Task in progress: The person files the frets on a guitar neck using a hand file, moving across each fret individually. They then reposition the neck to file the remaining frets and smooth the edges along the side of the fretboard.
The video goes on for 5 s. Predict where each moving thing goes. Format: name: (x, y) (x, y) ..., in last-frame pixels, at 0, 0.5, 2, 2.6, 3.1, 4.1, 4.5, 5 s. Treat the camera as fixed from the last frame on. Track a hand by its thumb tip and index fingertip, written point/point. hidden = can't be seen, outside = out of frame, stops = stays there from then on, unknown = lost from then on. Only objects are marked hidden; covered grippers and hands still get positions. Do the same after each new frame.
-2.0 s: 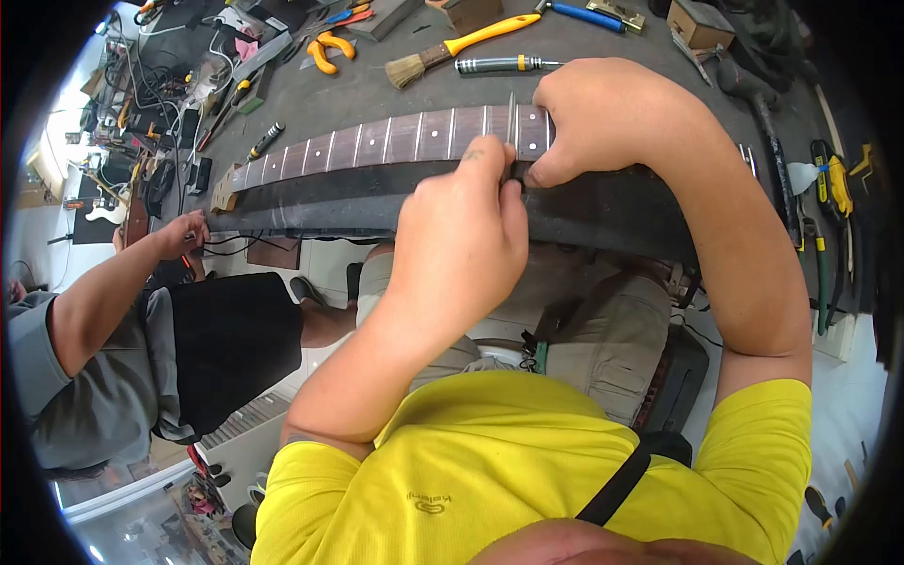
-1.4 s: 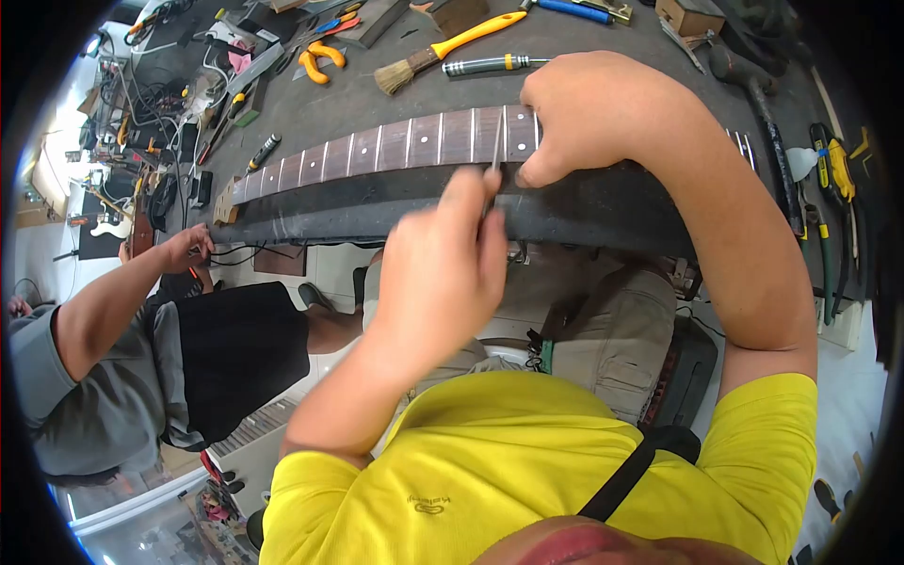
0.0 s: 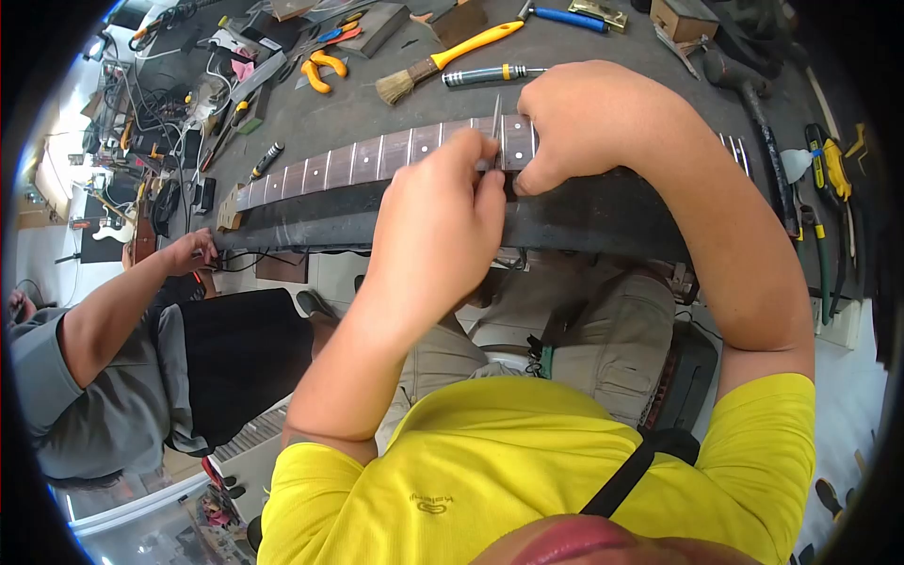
slim metal hand file: (493, 140) (477, 128) (507, 191) (511, 202) (504, 145) (506, 192) (509, 208) (474, 235)
left hand: (487, 172)/(483, 151) (476, 166)/(472, 143) (510, 240)/(504, 219) (517, 250)/(506, 230) (508, 172)/(499, 162) (501, 232)/(498, 214) (509, 245)/(500, 217) (472, 298)/(466, 259)
right hand: (540, 180)/(569, 138) (544, 179)/(571, 141) (551, 177)/(569, 138) (549, 174)/(570, 137) (547, 176)/(571, 141) (539, 173)/(571, 142) (548, 180)/(571, 141) (567, 193)/(595, 137)

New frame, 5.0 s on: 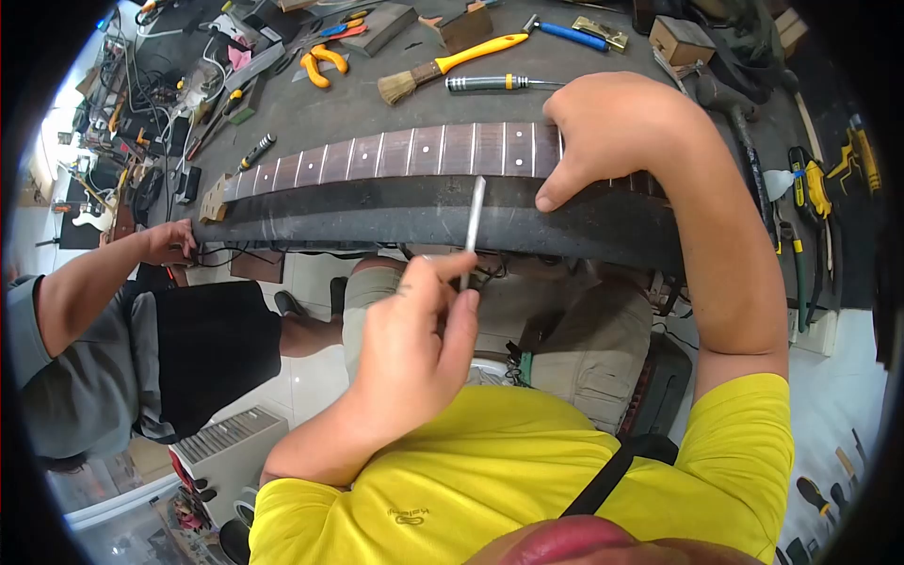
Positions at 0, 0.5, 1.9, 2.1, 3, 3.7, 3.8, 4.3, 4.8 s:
slim metal hand file: (472, 236) (522, 178) (524, 170) (523, 216) (528, 139) (555, 181) (557, 147) (551, 196) (557, 145)
left hand: (467, 298)/(463, 259) (512, 235)/(521, 181) (514, 238)/(518, 180) (512, 271)/(526, 231) (522, 187)/(522, 158) (553, 223)/(553, 201) (551, 197)/(549, 173) (546, 243)/(547, 217) (552, 194)/(552, 166)
right hand: (561, 201)/(590, 150) (573, 205)/(600, 147) (570, 197)/(581, 148) (569, 193)/(587, 146) (571, 203)/(593, 149) (604, 212)/(632, 165) (605, 211)/(630, 161) (601, 190)/(610, 138) (602, 196)/(612, 143)

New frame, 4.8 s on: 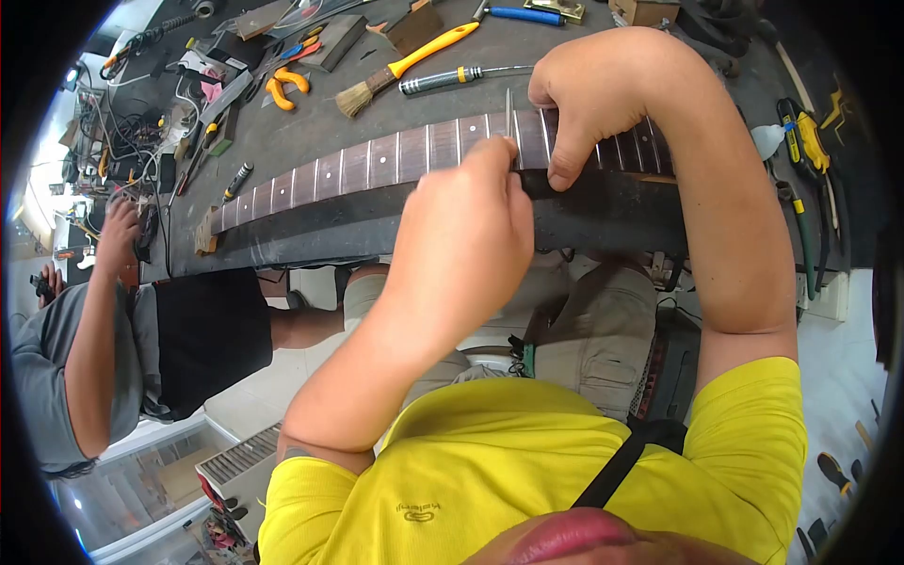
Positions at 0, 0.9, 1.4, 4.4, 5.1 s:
slim metal hand file: (508, 134) (515, 207) (511, 130) (540, 175) (546, 215)
left hand: (510, 187)/(508, 156) (517, 275)/(510, 238) (519, 184)/(516, 151) (540, 232)/(537, 191) (550, 269)/(541, 218)
right hand: (570, 179)/(578, 121) (570, 178)/(576, 121) (566, 180)/(574, 123) (593, 184)/(602, 126) (594, 183)/(606, 128)

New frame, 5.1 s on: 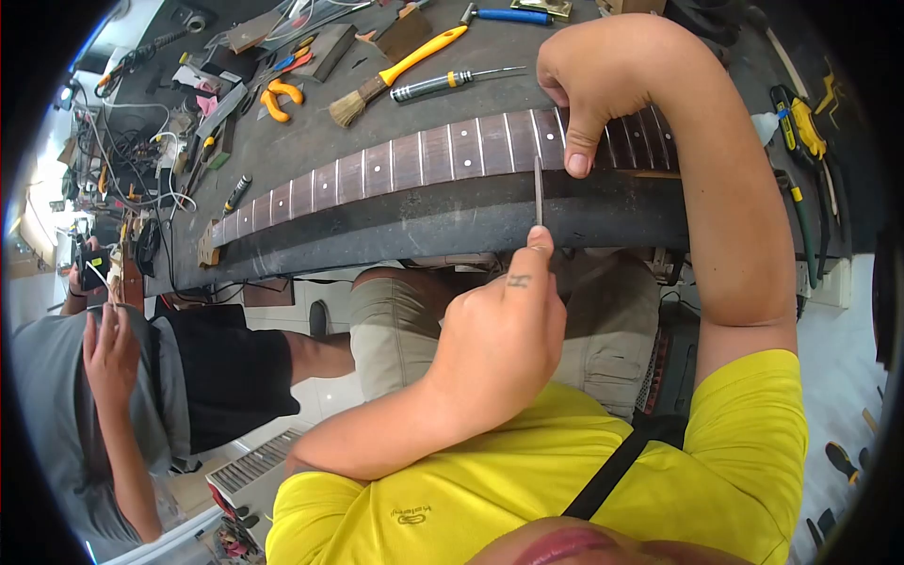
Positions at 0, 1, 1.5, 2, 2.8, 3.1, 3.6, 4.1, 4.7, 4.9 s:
slim metal hand file: (540, 216) (512, 214) (411, 130) (531, 212) (500, 211) (501, 226) (488, 165) (494, 183) (526, 188) (529, 208)
left hand: (546, 269)/(535, 219) (510, 249)/(521, 222) (450, 164)/(461, 149) outside (434, 166)/(463, 110) (429, 177)/(461, 114) (432, 175)/(461, 111) (431, 178)/(462, 114) (457, 179)/(471, 113) (456, 176)/(467, 112)
right hand: (586, 181)/(597, 126) (573, 148)/(582, 88) (470, 207)/(484, 158) (547, 279)/(544, 216) (503, 273)/(510, 215) (504, 287)/(510, 233) (501, 232)/(506, 178) (505, 256)/(512, 205) (529, 258)/(535, 202) (531, 282)/(537, 218)

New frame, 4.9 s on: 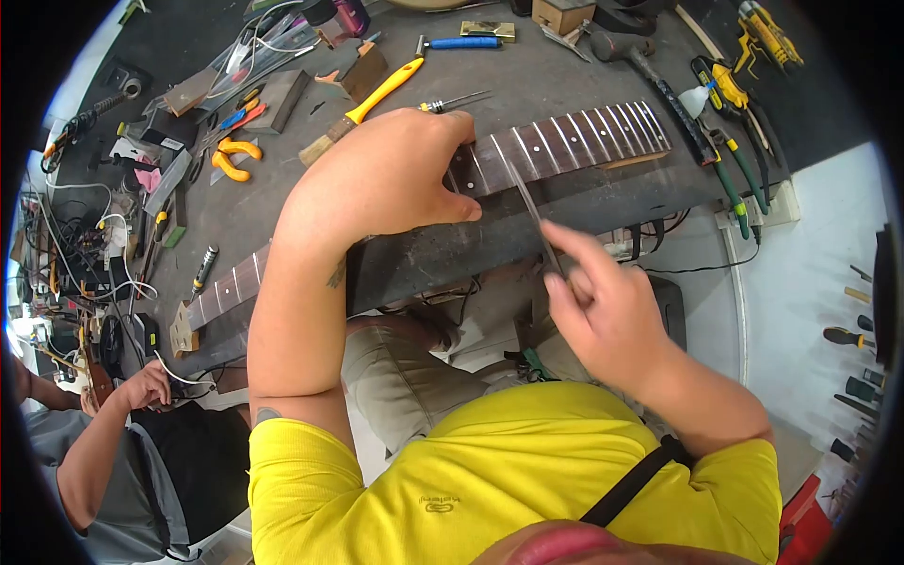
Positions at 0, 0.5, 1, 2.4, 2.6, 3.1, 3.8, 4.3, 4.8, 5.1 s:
slim metal hand file: (535, 216) (534, 205) (533, 200) (518, 169) (526, 184) (513, 159) (511, 157) (501, 142) (514, 222) (496, 142)
left hand: (455, 202)/(454, 139) (459, 202)/(457, 140) (460, 201)/(457, 141) (459, 199)/(458, 138) (459, 202)/(459, 140) (458, 205)/(458, 142) (458, 202)/(457, 142) (457, 201)/(459, 139) (427, 207)/(435, 145) (439, 203)/(445, 137)
right hand: (551, 281)/(546, 223) (555, 269)/(546, 212) (556, 266)/(546, 213) (546, 233)/(538, 185) (549, 239)/(541, 193) (545, 222)/(531, 170) (538, 214)/(529, 172) (530, 197)/(522, 158) (536, 286)/(526, 226) (525, 209)/(518, 157)

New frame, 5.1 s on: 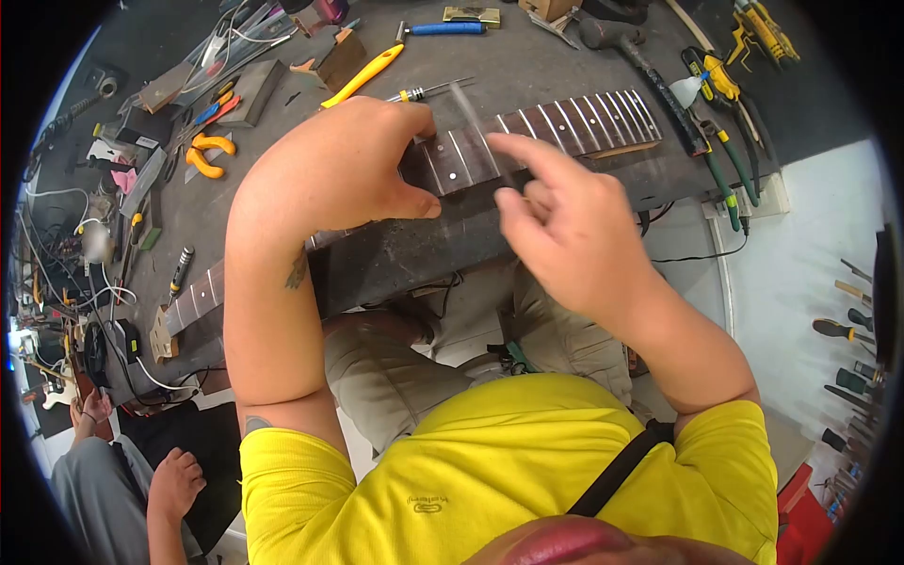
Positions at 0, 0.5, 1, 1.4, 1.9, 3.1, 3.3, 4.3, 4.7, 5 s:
slim metal hand file: (480, 130) (550, 202) (528, 159) (530, 161) (544, 196) (547, 185) (523, 142) (514, 131) stops
left hand: (419, 196)/(426, 125) (495, 182)/(480, 116) (493, 184)/(479, 119) stops
right hand: (511, 201)/(503, 146) (569, 266)/(562, 208) (555, 228)/(544, 167) (553, 232)/(545, 174) (562, 260)/(557, 205) (565, 233)/(556, 190) (550, 206)/(542, 160) (546, 195)/(536, 151) stops

